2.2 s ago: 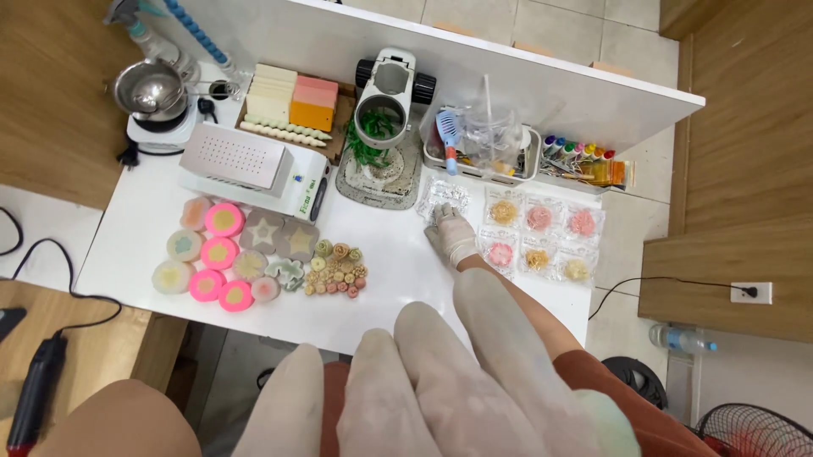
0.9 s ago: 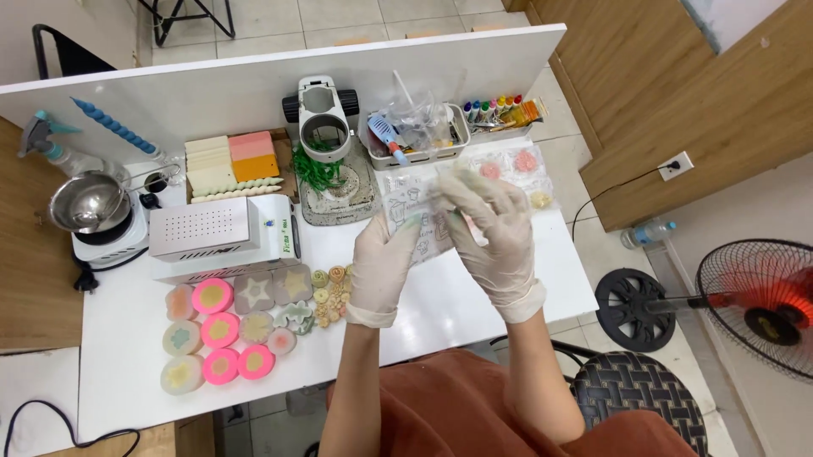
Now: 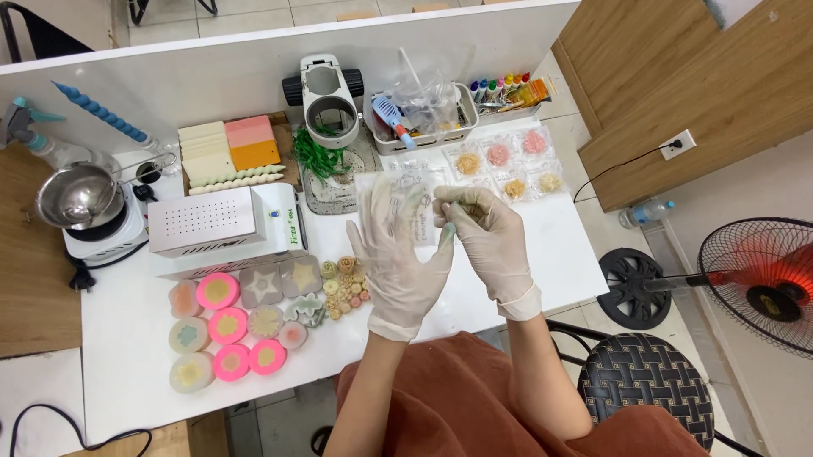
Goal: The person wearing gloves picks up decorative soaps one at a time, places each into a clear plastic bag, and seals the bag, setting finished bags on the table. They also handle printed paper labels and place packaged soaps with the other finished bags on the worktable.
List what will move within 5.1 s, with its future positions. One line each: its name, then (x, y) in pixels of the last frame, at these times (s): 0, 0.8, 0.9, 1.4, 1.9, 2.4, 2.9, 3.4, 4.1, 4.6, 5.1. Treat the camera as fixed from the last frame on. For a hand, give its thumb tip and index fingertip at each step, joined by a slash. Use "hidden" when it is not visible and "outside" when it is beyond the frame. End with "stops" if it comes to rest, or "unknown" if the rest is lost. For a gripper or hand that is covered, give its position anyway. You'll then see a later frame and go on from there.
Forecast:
clear printed plastic bag: (400, 209) (394, 202) (390, 203) (395, 210) (387, 224) (385, 227) (371, 231) (336, 254) (298, 267) (325, 243) (354, 230)
pale green flower-bud soap: (359, 257) (359, 257) (359, 257) hidden hidden hidden hidden hidden hidden (379, 211) (375, 223)
left hand: (448, 230)/(415, 189) (412, 222)/(365, 182) (413, 227)/(365, 189) (402, 221)/(359, 175) (383, 227)/(349, 177) (365, 242)/(352, 191) (356, 234)/(316, 218) (282, 233)/(296, 222) (229, 255)/(255, 235) (269, 234)/(289, 219) (311, 225)/(312, 190)
right hand: (448, 208)/(441, 196) (425, 237)/(421, 222) (421, 241)/(416, 226) (419, 245)/(405, 216) (404, 231)/(405, 201) (387, 226)/(387, 213) (366, 221)/(365, 212) (340, 241)/(323, 208) (360, 269)/(350, 247) (382, 224)/(381, 209) (382, 237)/(387, 213)

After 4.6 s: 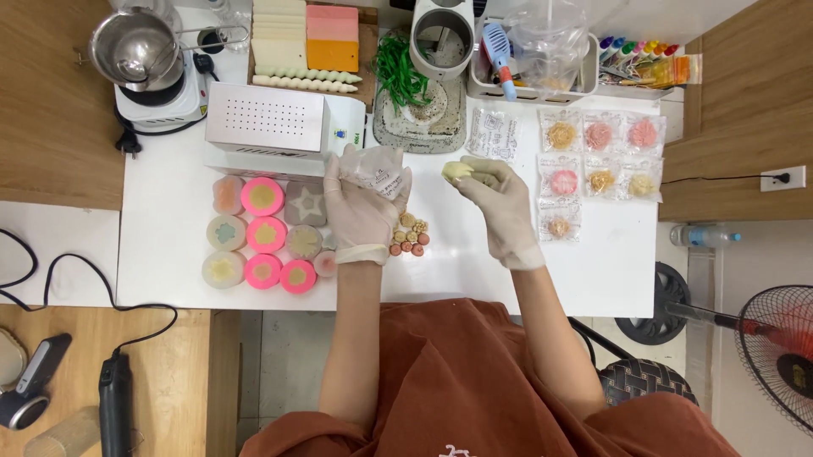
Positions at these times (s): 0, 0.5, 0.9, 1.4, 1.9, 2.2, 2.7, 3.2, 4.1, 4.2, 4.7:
clear printed plastic bag: (373, 171) (419, 175) (422, 166) (435, 166) (443, 165) (444, 168) (471, 236) (495, 249) (502, 250) (504, 250) (550, 209)
pale green flower-bud soap: (456, 170) (458, 192) (454, 184) (457, 181) (443, 164) (431, 166) (477, 225) hidden hidden hidden (563, 212)
left hand: (332, 159)/(355, 145) (384, 168)/(392, 122) (398, 161)/(387, 114) (435, 168)/(401, 105) (429, 156)/(413, 100) (417, 150)/(409, 102) (456, 194)/(489, 178) (483, 234)/(483, 219) (461, 224)/(485, 213) (457, 223)/(485, 212) (479, 213)/(498, 203)
right hand: (455, 186)/(457, 167) (460, 211)/(474, 183) (458, 215)/(475, 200) (461, 229)/(477, 208) (452, 239)/(452, 192) (487, 239)/(503, 219) (517, 248)/(526, 229) (542, 229)/(537, 226) (568, 231)/(549, 227) (557, 232)/(545, 226) (528, 238)/(549, 222)

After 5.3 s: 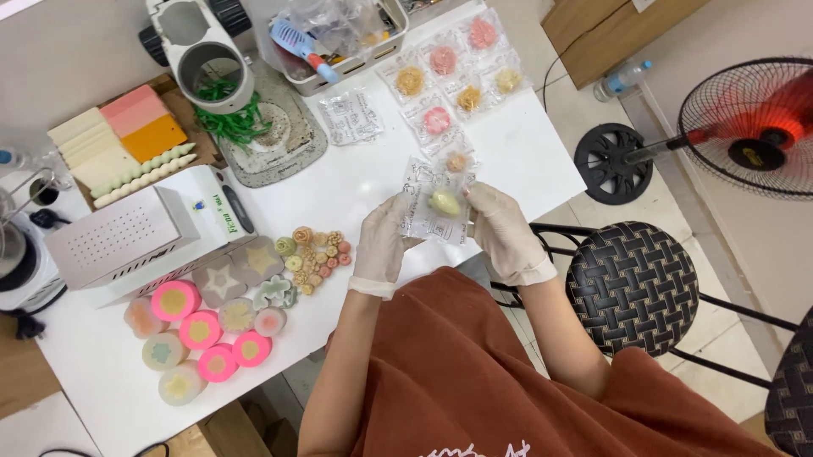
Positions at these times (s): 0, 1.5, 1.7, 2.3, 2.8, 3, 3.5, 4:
clear printed plastic bag: (436, 203) (494, 129) stops
pale green flower-bud soap: (443, 203) (496, 127) stops
clear printed plastic bag: hidden (355, 119) (355, 119) (371, 82) (366, 187) (374, 223) (404, 277) (398, 234)
left hand: (399, 197)/(417, 194) (362, 238)/(358, 222) (370, 252)/(370, 234) (378, 242)/(379, 227) (367, 209)/(369, 196) (362, 222)/(361, 205) (401, 284)/(403, 283) (434, 241)/(389, 222)
right hand: (467, 192)/(453, 189) (410, 134)/(406, 106) (358, 146)/(343, 109) (379, 99)/(381, 91) (392, 215)/(401, 186) (403, 209)/(401, 174) (420, 256)/(413, 250) (436, 231)/(435, 226)

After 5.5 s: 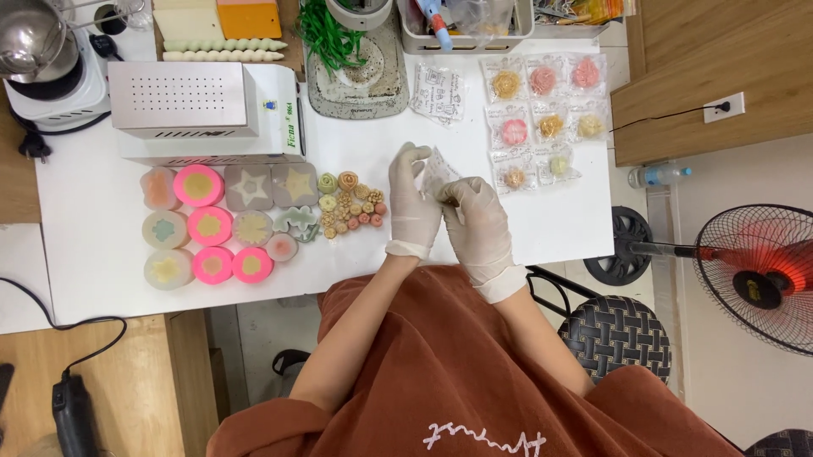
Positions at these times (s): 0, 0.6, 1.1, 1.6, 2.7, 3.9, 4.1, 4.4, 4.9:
clear printed plastic bag: (437, 175) (429, 183) (350, 186) (243, 211) (356, 112) (410, 144) (422, 156) (421, 154) (435, 191)
peach flower-bud soap: (347, 180) (347, 180) (342, 175) (336, 169) (386, 137) (412, 140) (426, 152) (420, 146) (433, 183)
left hand: (438, 184)/(431, 148) (414, 186)/(402, 124) (321, 163)/(344, 153) (183, 204)/(221, 184) (318, 120)/(289, 38) (416, 147)/(444, 97) (420, 158)/(452, 107) (422, 146)/(444, 104) (415, 161)/(456, 154)
right hand: (444, 205)/(445, 195) (446, 174)/(447, 165) (358, 170)/(358, 152) (334, 179)/(326, 160) (389, 169)/(411, 139) (439, 172)/(457, 154) (456, 193)/(486, 193) (472, 170)/(501, 174) (476, 205)/(494, 146)

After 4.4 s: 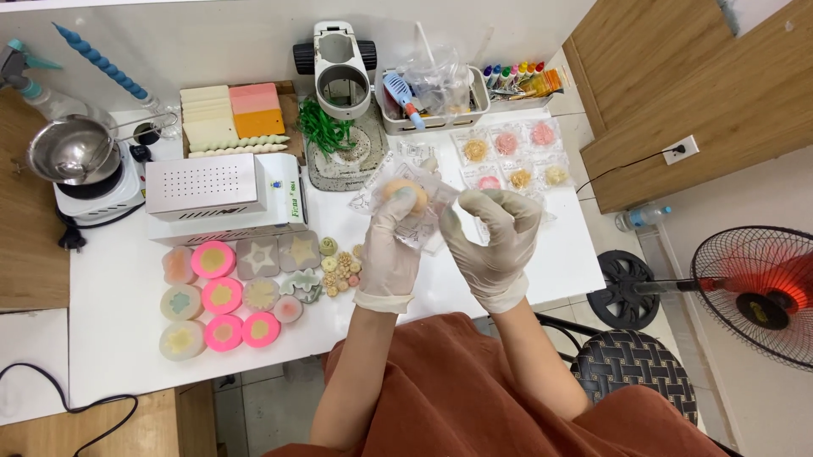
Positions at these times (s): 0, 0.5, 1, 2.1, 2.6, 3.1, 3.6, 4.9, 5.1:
clear printed plastic bag: (406, 201) (423, 226) (441, 216) (479, 218) (478, 210) (462, 210) (496, 236) (569, 205) (560, 202)
peach flower-bud soap: (405, 196) (420, 221) (447, 220) hidden hidden (470, 199) (500, 234) (571, 206) (562, 202)
left hand: (407, 195)/(419, 164) (402, 205)/(434, 197) (395, 215)/(432, 212) (429, 193)/(438, 170) (427, 191)/(443, 187) (424, 191)/(450, 185) (466, 246)/(463, 216) (412, 247)/(402, 242) (396, 247)/(388, 243)
right hand: (448, 205)/(467, 201) (456, 232)/(458, 182) (473, 211)/(471, 205) (515, 186)/(508, 176) (496, 201)/(501, 185) (477, 241)/(494, 207) (500, 244)/(498, 222) (573, 206)/(585, 217) (598, 208)/(603, 222)

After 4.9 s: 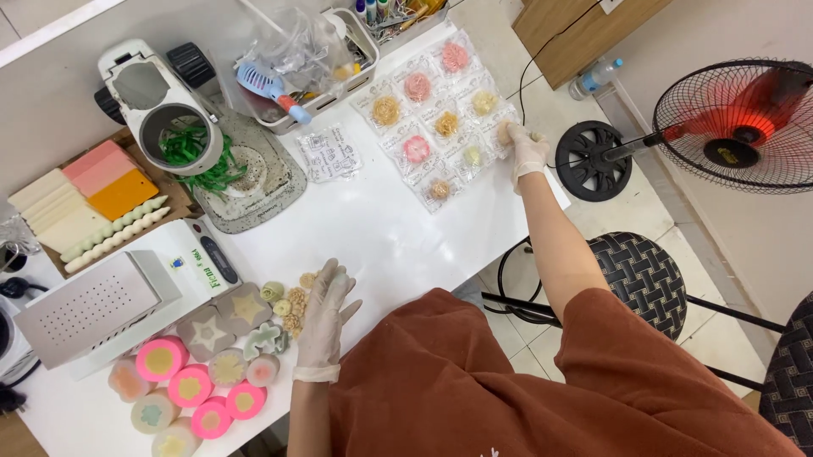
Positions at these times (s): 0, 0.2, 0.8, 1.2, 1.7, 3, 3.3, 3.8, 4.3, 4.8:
clear printed plastic bag: (329, 152) (329, 152) (329, 152) (325, 158) (319, 163) (342, 280) (306, 241) (299, 242) (293, 230) (277, 217)
left hand: (340, 279)/(333, 264) (325, 284)/(320, 269) (248, 331)/(245, 319) (257, 317)/(257, 303) (292, 263)/(290, 249) (317, 288)/(320, 291) (268, 288)/(231, 267) (314, 265)/(255, 260) (315, 234)/(269, 219) (295, 254)/(219, 226)
right hand: (510, 124)/(527, 128) (536, 120)/(546, 129) (338, 181)/(324, 150) (322, 180)/(322, 175) (331, 151)/(333, 153) (332, 272)/(311, 266) (339, 251)/(329, 239) (326, 275)/(317, 258) (319, 272)/(298, 262) (305, 270)/(270, 248)

